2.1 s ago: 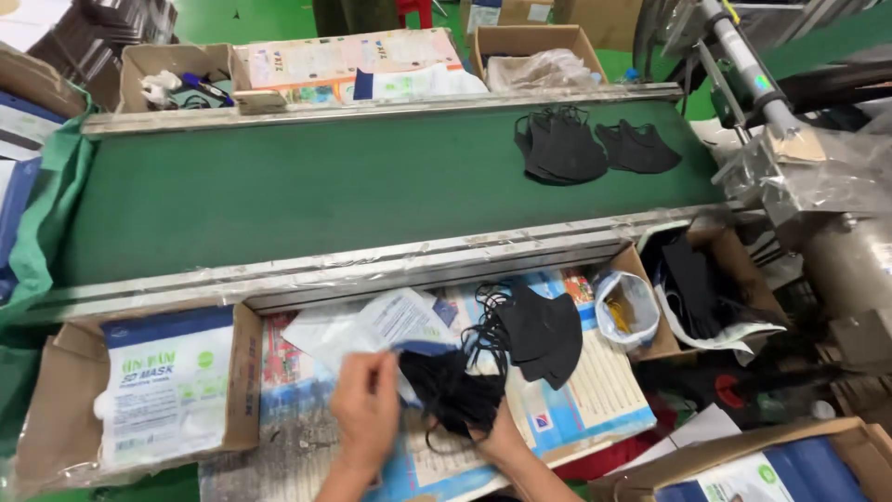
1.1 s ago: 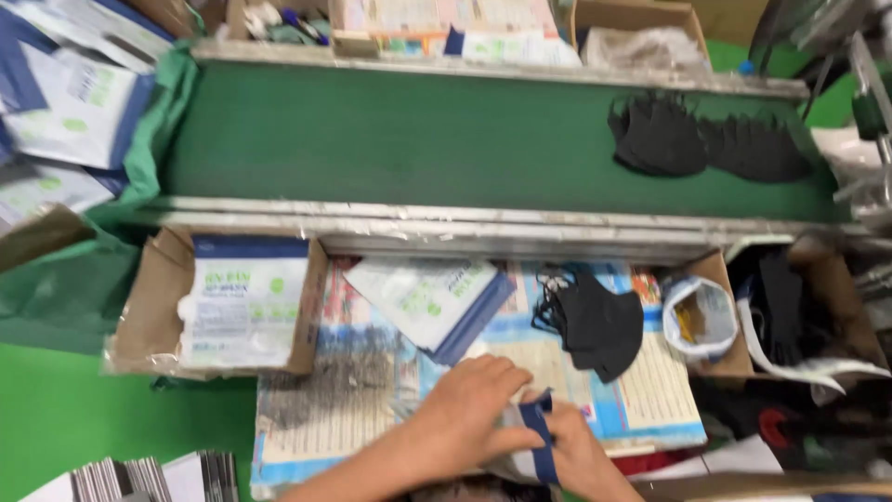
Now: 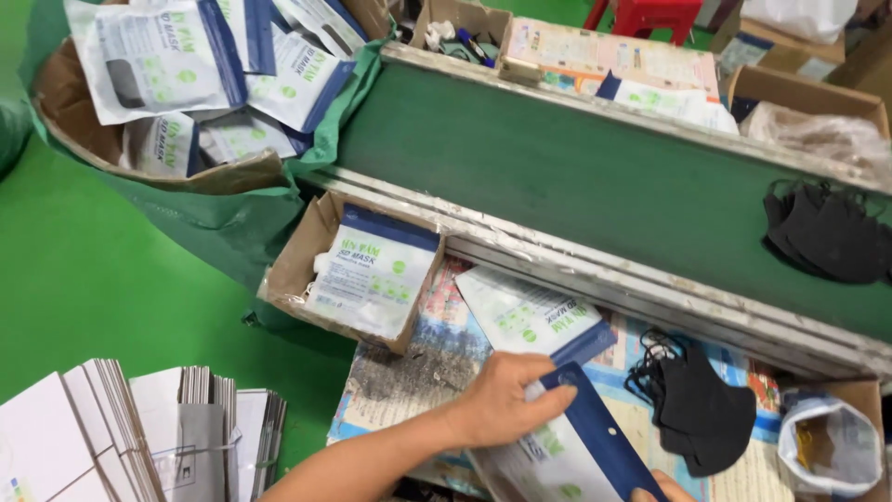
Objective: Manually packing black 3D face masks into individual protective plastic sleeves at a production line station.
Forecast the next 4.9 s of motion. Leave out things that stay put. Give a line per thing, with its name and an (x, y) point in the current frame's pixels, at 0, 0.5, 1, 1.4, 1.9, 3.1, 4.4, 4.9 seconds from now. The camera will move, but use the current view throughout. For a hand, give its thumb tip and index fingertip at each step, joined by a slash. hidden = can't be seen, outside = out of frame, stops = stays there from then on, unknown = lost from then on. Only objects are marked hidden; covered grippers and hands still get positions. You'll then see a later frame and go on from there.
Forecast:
white and blue mask pouch: (564, 453) (362, 74) (347, 71) (336, 69) (322, 66) hidden hidden hidden
stack of black masks: (822, 234) (822, 234) (822, 234) (835, 228) (568, 392) (613, 420) (615, 408) hidden
white and blue mask pouch: (532, 318) (532, 318) (532, 318) (532, 318) (532, 318) (532, 318) (549, 332) (525, 412)
left hand: (570, 396)/(563, 395) (350, 163)/(369, 173) (501, 398)/(502, 391) (472, 386)/(474, 372) (550, 423)/(547, 401) (574, 393)/(580, 377) (559, 373)/(555, 373) (582, 477)/(579, 456)

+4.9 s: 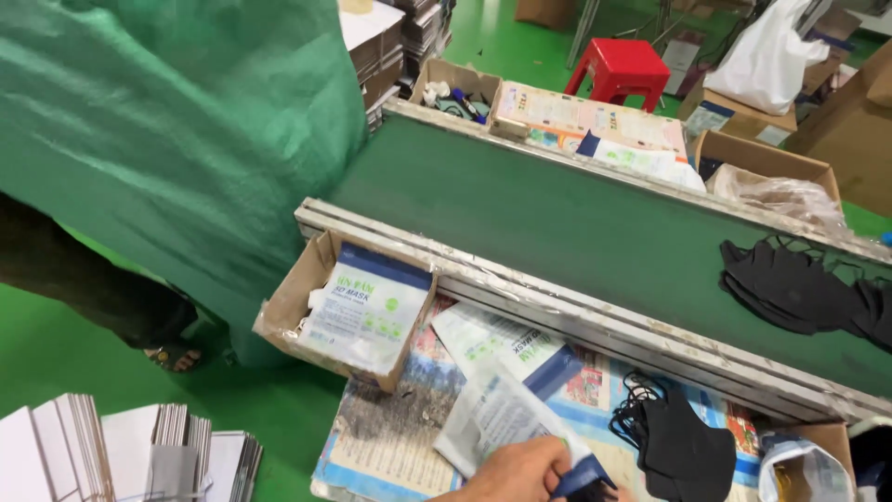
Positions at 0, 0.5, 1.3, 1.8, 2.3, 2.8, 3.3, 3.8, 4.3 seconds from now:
white and blue mask pouch: (513, 430) (545, 494) (468, 425) (331, 272) (386, 268) (382, 261) stops
stack of black masks: (783, 286) (783, 286) (783, 286) (783, 286) (723, 245) (563, 304) (557, 463) (552, 454) outside
left hand: (569, 495)/(566, 473) (564, 495)/(554, 472) (457, 371)/(446, 369) (306, 205)/(290, 210) (356, 269)/(347, 249) (508, 357)/(499, 312) (494, 430)/(522, 388) (536, 471)/(547, 438) (544, 486)/(572, 474)

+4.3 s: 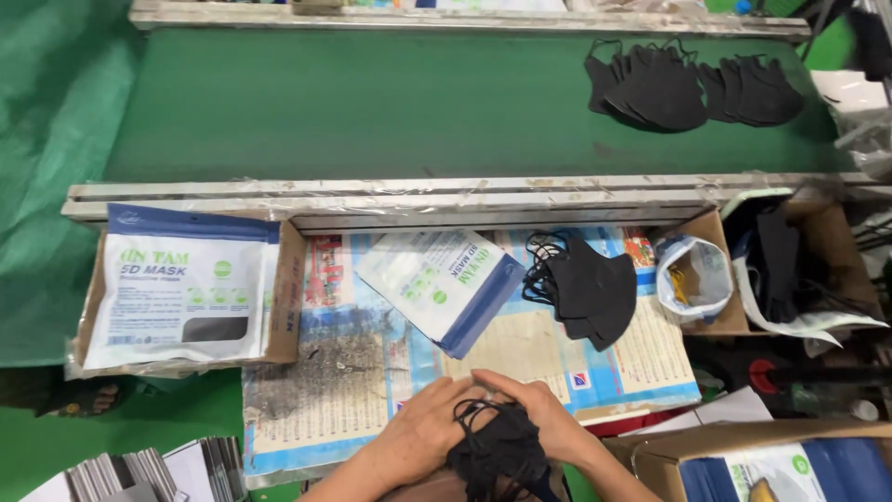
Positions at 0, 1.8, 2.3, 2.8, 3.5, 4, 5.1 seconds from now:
white and blue mask pouch: (440, 286) hidden hidden (284, 360) (238, 272) (239, 234) (239, 234)
stack of black masks: (648, 88) (648, 88) (648, 88) (648, 88) (648, 88) (498, 94) (451, 134)

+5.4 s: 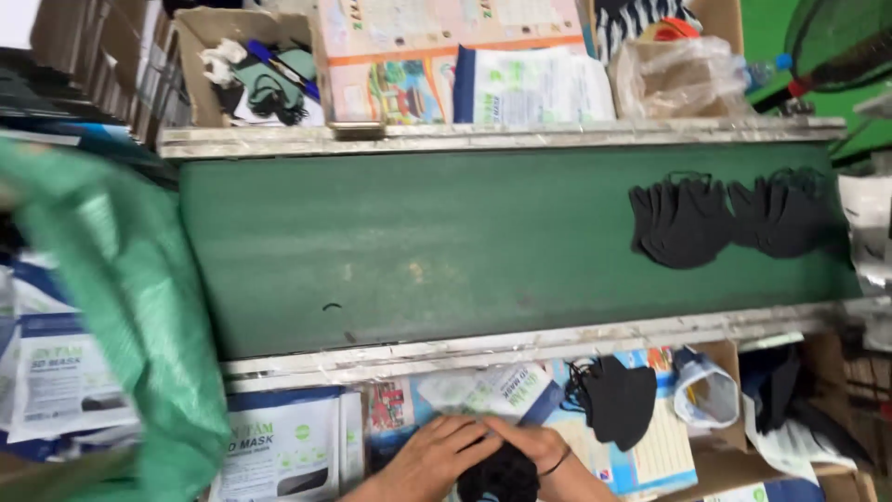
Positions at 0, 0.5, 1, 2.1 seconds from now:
stack of black masks: (498, 477) (616, 414) (584, 462) hidden
green sack with cardboard liner: (91, 335) (91, 335) (91, 335) outside
left hand: (469, 452)/(496, 428) (447, 471)/(448, 458) outside outside
right hand: (519, 452)/(495, 420) (593, 443)/(603, 421) (549, 437)/(592, 388) outside

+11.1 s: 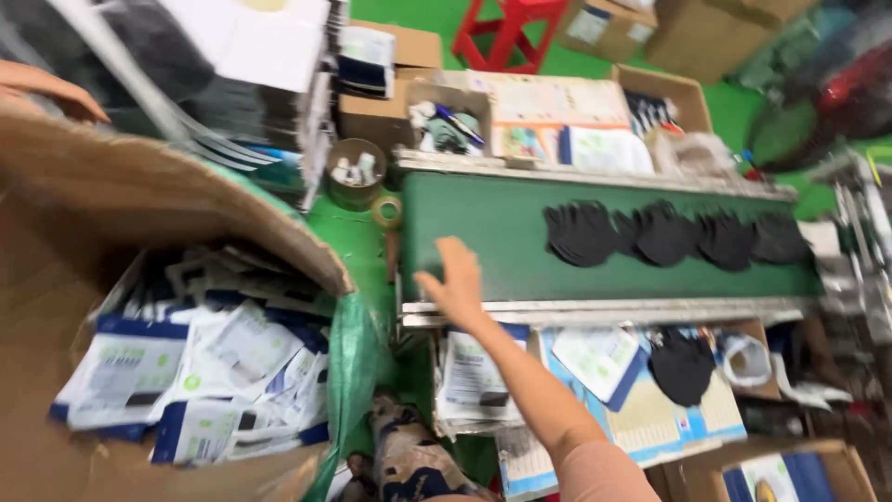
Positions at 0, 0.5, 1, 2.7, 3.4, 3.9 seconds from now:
stack of black masks: (583, 233) (572, 212) (552, 352) hidden hidden (551, 416)
right hand: (420, 278)/(439, 243) (546, 241)/(570, 216) (556, 378)/(541, 362) unknown

